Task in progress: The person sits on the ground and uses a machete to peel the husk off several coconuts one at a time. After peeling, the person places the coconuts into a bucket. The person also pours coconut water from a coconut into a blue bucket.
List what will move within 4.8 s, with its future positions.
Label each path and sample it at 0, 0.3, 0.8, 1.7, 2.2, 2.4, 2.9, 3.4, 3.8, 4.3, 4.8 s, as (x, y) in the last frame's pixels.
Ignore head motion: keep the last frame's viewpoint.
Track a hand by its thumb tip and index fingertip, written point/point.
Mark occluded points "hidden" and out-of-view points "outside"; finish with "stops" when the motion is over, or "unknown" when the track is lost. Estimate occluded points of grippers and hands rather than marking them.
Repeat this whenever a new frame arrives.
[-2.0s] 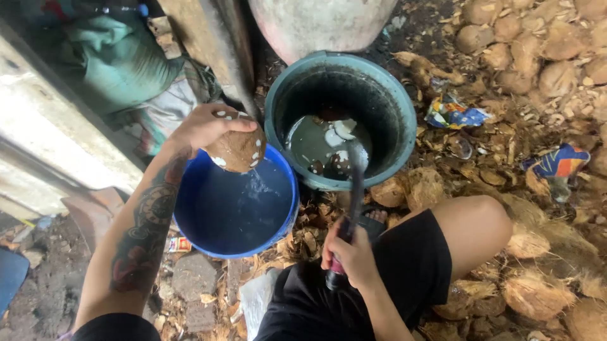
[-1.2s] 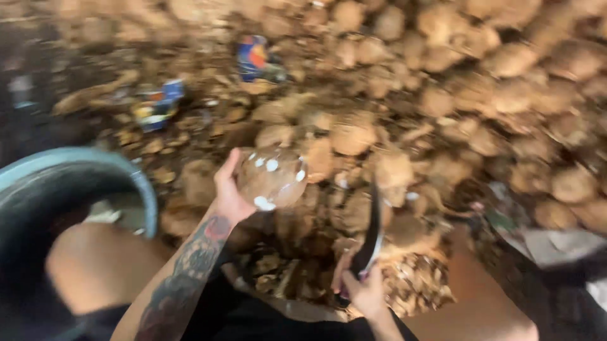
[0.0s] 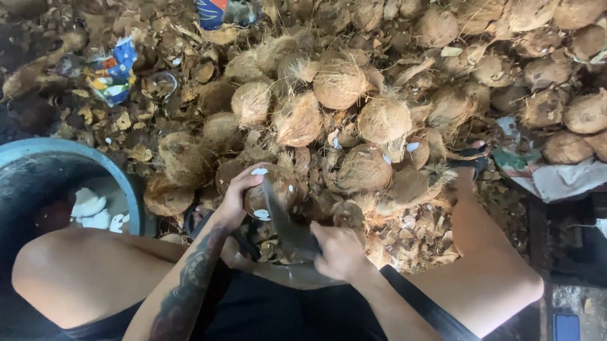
dark brown peeled coconut: (269, 192) (268, 188) (257, 184) outside (116, 248) (126, 251) (110, 244) (110, 244) hidden hidden hidden
curved machete: (287, 225) (320, 182) (310, 135) (303, 141) stops
light tan coconut: hidden hidden hidden hidden hidden hidden hidden hidden (339, 247) (337, 238) (303, 209)
left hand: (263, 179)/(269, 164) (256, 167)/(266, 159) (226, 162)/(253, 172) outside (101, 259)/(117, 270) (82, 262)/(110, 271) (53, 267)/(71, 278) outside (270, 180)/(272, 177) (281, 193)/(278, 193) (295, 210)/(308, 179)
right hand: (321, 256)/(317, 243) (315, 215)/(322, 200) (310, 170)/(319, 156) outside (119, 263)/(95, 242) (136, 251)/(123, 240) (121, 247)/(128, 243) (162, 24)/(159, 26) (354, 222)/(354, 223) (327, 255)/(342, 218) (324, 208)/(332, 188)

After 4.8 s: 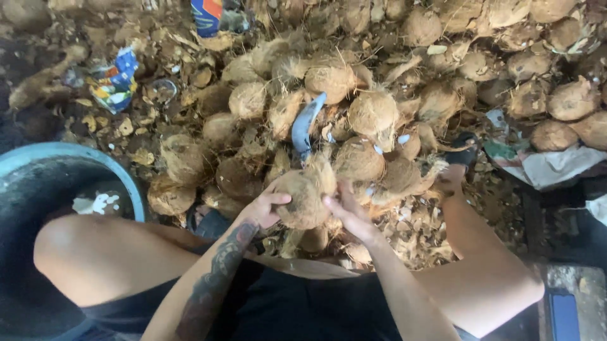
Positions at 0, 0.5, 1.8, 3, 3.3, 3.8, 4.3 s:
curved machete: (303, 131) (303, 131) (303, 131) (309, 150) (324, 184) (293, 225) (298, 222)
light tan coconut: (302, 197) (295, 212) (263, 207) (256, 181) (248, 180) (255, 186) (261, 187)
tuft of coconut husk: hidden (322, 187) (500, 112) hidden hidden hidden hidden
left hand: (294, 198)/(306, 171) (292, 210)/(300, 183) (222, 211)/(239, 191) (236, 159)/(259, 158) (223, 158)/(250, 156) (239, 168)/(256, 168) (253, 171)/(270, 168)
right hand: (322, 194)/(329, 178) (353, 157)/(330, 170) (553, 127)/(551, 124) (305, 190)/(311, 177) (309, 234)/(313, 226) (301, 264)/(304, 262) (310, 262)/(312, 261)

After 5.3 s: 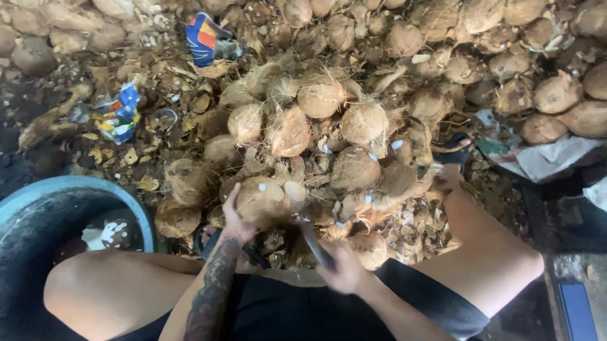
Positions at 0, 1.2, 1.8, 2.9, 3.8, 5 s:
curved machete: (315, 244) (326, 248) (325, 233) (302, 232) (319, 242) (331, 236)
right hand: (318, 264)/(313, 261) (324, 271)/(329, 273) (329, 262)/(332, 262) (318, 275)/(325, 280) (323, 275)/(327, 278) (331, 265)/(335, 275)

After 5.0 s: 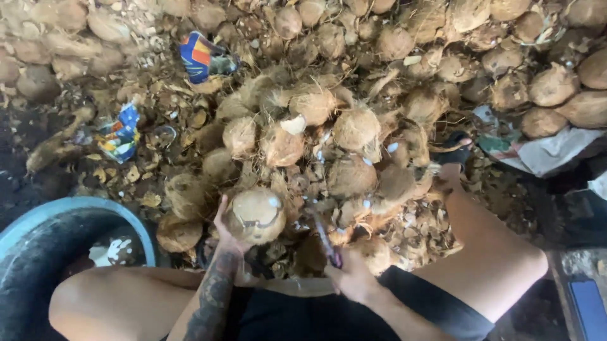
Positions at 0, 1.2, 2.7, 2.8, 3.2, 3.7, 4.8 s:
curved machete: (326, 242) (347, 203) (314, 243) (313, 223) (314, 242) (301, 235) (296, 237)
light tan coconut: (256, 216) (251, 205) (250, 208) (247, 201) (261, 212) (260, 205) (255, 209)
left hand: (227, 197)/(251, 194) (220, 196)/(253, 184) (221, 193)/(250, 182) (220, 192)/(249, 182) (237, 194)/(259, 191) (240, 195)/(256, 188) (233, 193)/(253, 192)
right hand: (329, 271)/(333, 280) (332, 247)/(333, 255) (316, 269)/(318, 274) (318, 261)/(322, 268) (315, 263)/(311, 268) (312, 266)/(315, 268) (307, 273)/(306, 276)

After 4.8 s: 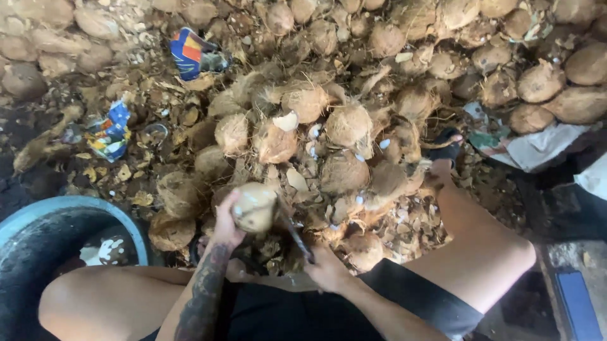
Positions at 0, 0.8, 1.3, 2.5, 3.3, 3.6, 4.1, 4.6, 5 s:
curved machete: (295, 234) (329, 239) (321, 227) (349, 232) (393, 289) (323, 226) (319, 246) (445, 223) (318, 238)
left hand: (232, 191)/(252, 190) (238, 197)/(263, 190) (229, 196)/(256, 187) (230, 192)/(254, 189) (237, 191)/(259, 189) (248, 211)/(224, 192) (217, 193)/(243, 186) (232, 197)/(256, 190) (240, 199)/(256, 189)
right hand: (307, 269)/(307, 272) (319, 263)/(319, 263) (322, 260)/(324, 267) (318, 270)/(319, 272) (320, 269)/(325, 284) (318, 264)/(322, 267) (319, 267)/(320, 276) (336, 291)/(348, 291) (320, 270)/(321, 273)

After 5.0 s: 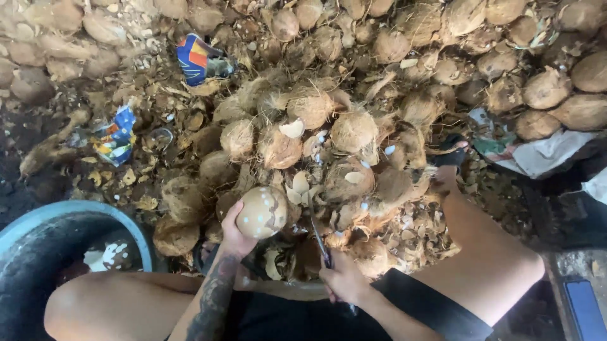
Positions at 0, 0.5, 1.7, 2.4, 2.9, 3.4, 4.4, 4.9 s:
curved machete: (321, 242) (321, 248) (295, 237) (322, 246) (299, 237) (312, 223) (305, 208) (308, 161)
light tan coconut: (262, 212) (266, 217) (256, 203) (254, 208) (257, 204) (254, 198) (244, 206) (252, 216)
left hand: (243, 199)/(260, 190) (250, 201)/(264, 192) (236, 191)/(258, 189) (220, 197)/(254, 183) (249, 203)/(253, 188) (220, 198)/(246, 184) (214, 189)/(246, 183) (229, 197)/(250, 197)
right hand: (322, 274)/(324, 277) (315, 263)/(319, 274) (316, 265)/(313, 277) (317, 264)/(315, 267) (305, 271)/(307, 273) (292, 263)/(299, 258) (315, 247)/(314, 240) (304, 193)/(316, 178)

